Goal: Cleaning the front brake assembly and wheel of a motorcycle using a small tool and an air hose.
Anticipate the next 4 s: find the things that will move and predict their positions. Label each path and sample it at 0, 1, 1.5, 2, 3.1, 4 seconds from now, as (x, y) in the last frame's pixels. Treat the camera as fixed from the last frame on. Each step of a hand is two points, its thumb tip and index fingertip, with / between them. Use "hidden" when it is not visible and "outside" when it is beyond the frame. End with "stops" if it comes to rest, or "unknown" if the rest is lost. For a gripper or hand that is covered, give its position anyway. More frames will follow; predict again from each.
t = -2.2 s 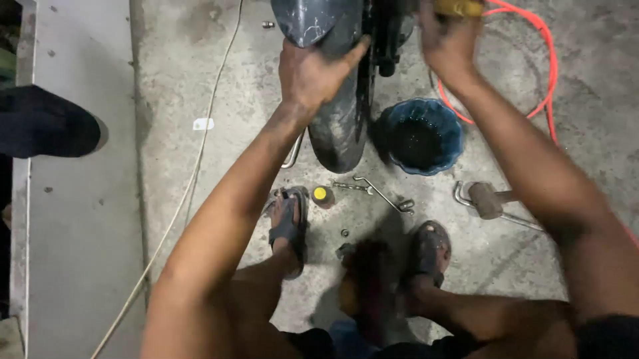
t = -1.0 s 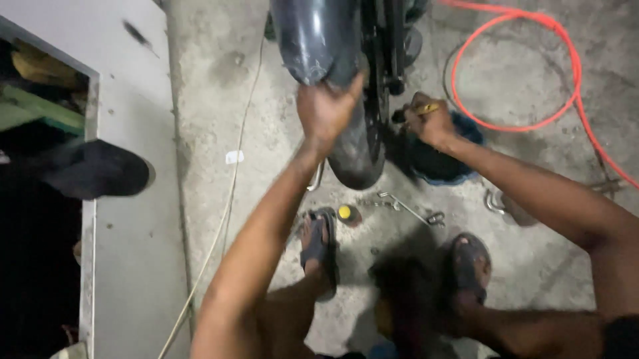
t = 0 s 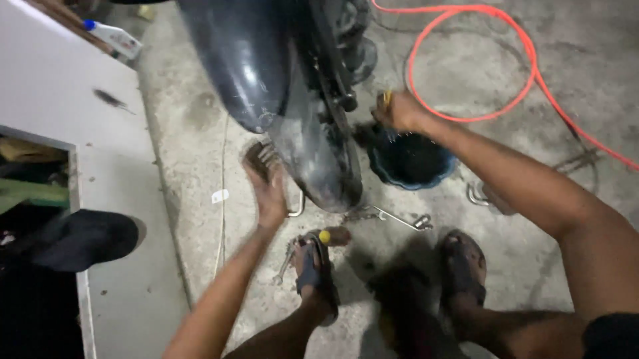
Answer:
yellow-handled brush: (385, 103) (358, 70) (376, 80) (369, 90) (380, 86) (370, 60)
motorcycle front wheel: (315, 125) (350, 129) (300, 131) (293, 138) (303, 131) (301, 135)
left hand: (277, 166)/(243, 153) (356, 115)/(334, 95) (319, 206)/(294, 169) (308, 144)/(257, 129) (276, 154)/(256, 131) (312, 151)/(290, 137)
right hand: (375, 111)/(391, 114) (347, 74)/(348, 66) (358, 81)/(365, 80) (349, 86)/(351, 88) (352, 93)/(358, 92) (347, 58)/(352, 62)

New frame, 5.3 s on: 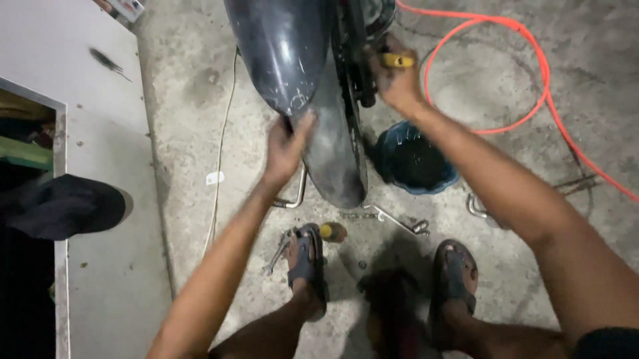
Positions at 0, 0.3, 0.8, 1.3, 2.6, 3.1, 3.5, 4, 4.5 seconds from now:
yellow-handled brush: (393, 61) (395, 111) (391, 114) (377, 108) (387, 74) (380, 78) (373, 137) (375, 57) (372, 71)
motorcycle front wheel: (329, 120) (332, 119) (341, 125) (326, 122) (344, 118) (357, 118) (342, 122) (309, 116) (310, 137)
left hand: (312, 120)/(303, 103) (319, 212)/(324, 192) (355, 129)/(332, 99) (260, 144)/(268, 144) (341, 196)/(330, 164) (376, 213)/(347, 157) (336, 140)/(277, 104) (318, 142)/(262, 115) (334, 118)/(266, 93)
right hand: (369, 49)/(378, 59) (385, 113)/(393, 117) (377, 117)/(388, 123) (359, 107)/(363, 110) (371, 67)/(375, 83) (370, 87)/(375, 93) (380, 138)/(374, 126) (359, 51)/(360, 71) (353, 70)/(369, 86)

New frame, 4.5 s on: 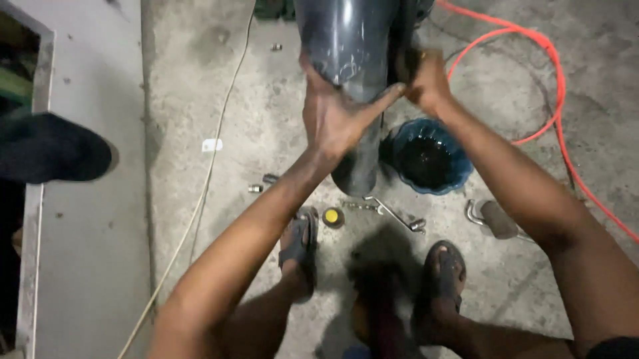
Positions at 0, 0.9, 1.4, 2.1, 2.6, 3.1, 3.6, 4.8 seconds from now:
yellow-handled brush: (417, 57) (418, 61) (417, 78) (413, 112) (407, 118) (424, 114) (436, 53) (380, 25)
motorcycle front wheel: (357, 110) (364, 91) (367, 96) (374, 95) (377, 91) (371, 87) (359, 108) (369, 104)
left hand: (391, 93)/(318, 53) (367, 146)/(305, 88) (391, 109)/(324, 75) (382, 113)/(332, 81) (371, 122)/(315, 70) (369, 125)/(313, 73) (386, 179)/(329, 129) (385, 170)/(334, 131)
right hand: (397, 52)/(410, 72) (402, 55)/(399, 77) (402, 72)/(401, 77) (398, 108)/(399, 105) (398, 114)/(399, 112) (408, 115)/(408, 115) (415, 50)/(418, 62) (366, 36)/(374, 47)

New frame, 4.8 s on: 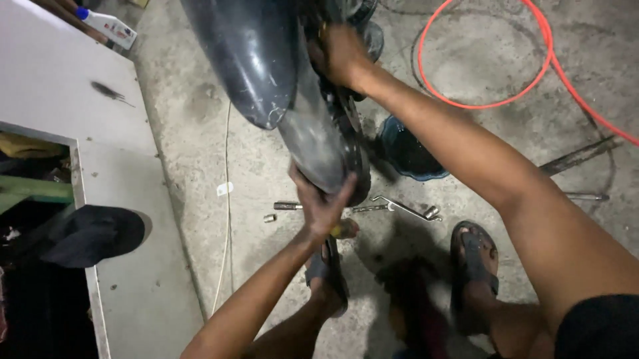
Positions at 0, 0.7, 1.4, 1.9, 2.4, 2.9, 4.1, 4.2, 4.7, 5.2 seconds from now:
yellow-handled brush: (321, 36) (324, 50) (337, 33) (306, 38) (326, 45) (344, 40) (331, 49) (339, 45) (335, 47) (338, 73)
motorcycle front wheel: (319, 120) (327, 116) (324, 113) (310, 114) (311, 111) (316, 110) (320, 112) (324, 107) (320, 120) (316, 124)
left hand: (352, 177)/(298, 153) (357, 189)/(318, 159) (353, 176)/(296, 143) (298, 110)/(281, 99) (354, 187)/(298, 149) (339, 154)/(293, 127) (357, 115)/(300, 96) (357, 134)/(300, 112) (329, 121)/(287, 96) (327, 175)/(291, 144)
right hand: (312, 50)/(324, 56) (320, 73)/(328, 74) (325, 31)/(329, 35) (302, 50)/(302, 42) (323, 47)/(330, 50) (331, 52)/(342, 62) (319, 62)/(325, 65) (321, 50)/(332, 57) (342, 71)/(341, 76) (326, 46)/(352, 68)

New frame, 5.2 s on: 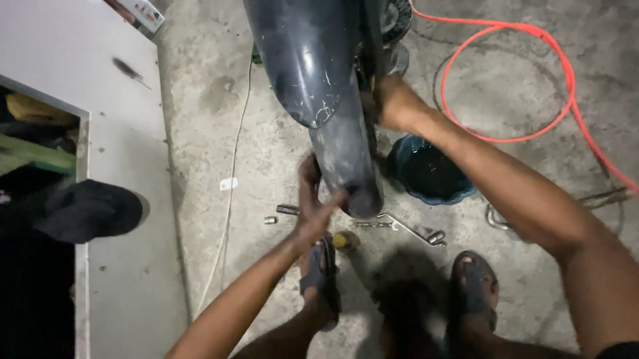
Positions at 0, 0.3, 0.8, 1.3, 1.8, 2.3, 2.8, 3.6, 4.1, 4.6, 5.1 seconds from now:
yellow-handled brush: (373, 88) (385, 50) (363, 119) (383, 109) (391, 94) (383, 92) (374, 72) (386, 67) (368, 88) (365, 101) (371, 100)
motorcycle front wheel: (344, 135) (358, 133) (342, 130) (345, 125) (354, 125) (338, 126) (345, 129) stops
left hand: (348, 187)/(316, 151) (376, 146)/(338, 110) (330, 194)/(305, 151) (373, 179)/(320, 134) (360, 130)/(308, 96) (336, 184)/(288, 147) (364, 188)/(322, 148) (368, 145)/(328, 115) (363, 159)/(307, 126) (373, 213)/(328, 178) (369, 179)/(323, 146)
right hand: (367, 60)/(388, 85) (370, 50)/(376, 59) (358, 119)/(363, 120) (374, 118)/(381, 116) (381, 100)/(386, 111) (367, 90)/(373, 100) (361, 80)/(361, 78) (370, 73)/(375, 78) (355, 78)/(359, 71) (362, 100)/(368, 103) (364, 96)/(370, 99)

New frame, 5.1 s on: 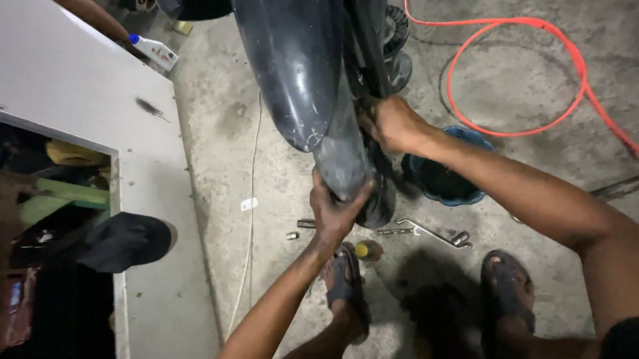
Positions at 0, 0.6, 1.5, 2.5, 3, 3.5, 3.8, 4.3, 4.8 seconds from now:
yellow-handled brush: (370, 113) (382, 93) (388, 63) (383, 111) (398, 91) (386, 102) (390, 50) (350, 93) (359, 76)
motorcycle front wheel: (349, 140) (351, 138) (338, 138) (346, 138) (339, 136) (339, 141) stops
left hand: (375, 188)/(329, 161) (382, 158)/(311, 129) (365, 172)/(308, 143) (365, 154)/(321, 136) (355, 162)/(306, 140) (344, 181)/(295, 156) (363, 179)/(313, 151) (365, 198)/(321, 170) (360, 152)/(307, 126)
right hand: (363, 110)/(369, 112) (368, 99)/(376, 103) (372, 59)/(378, 76) (376, 106)/(378, 100) (383, 94)/(388, 100) (378, 96)/(383, 109) (369, 50)/(375, 65) (346, 100)/(357, 106) (342, 73)/(364, 97)

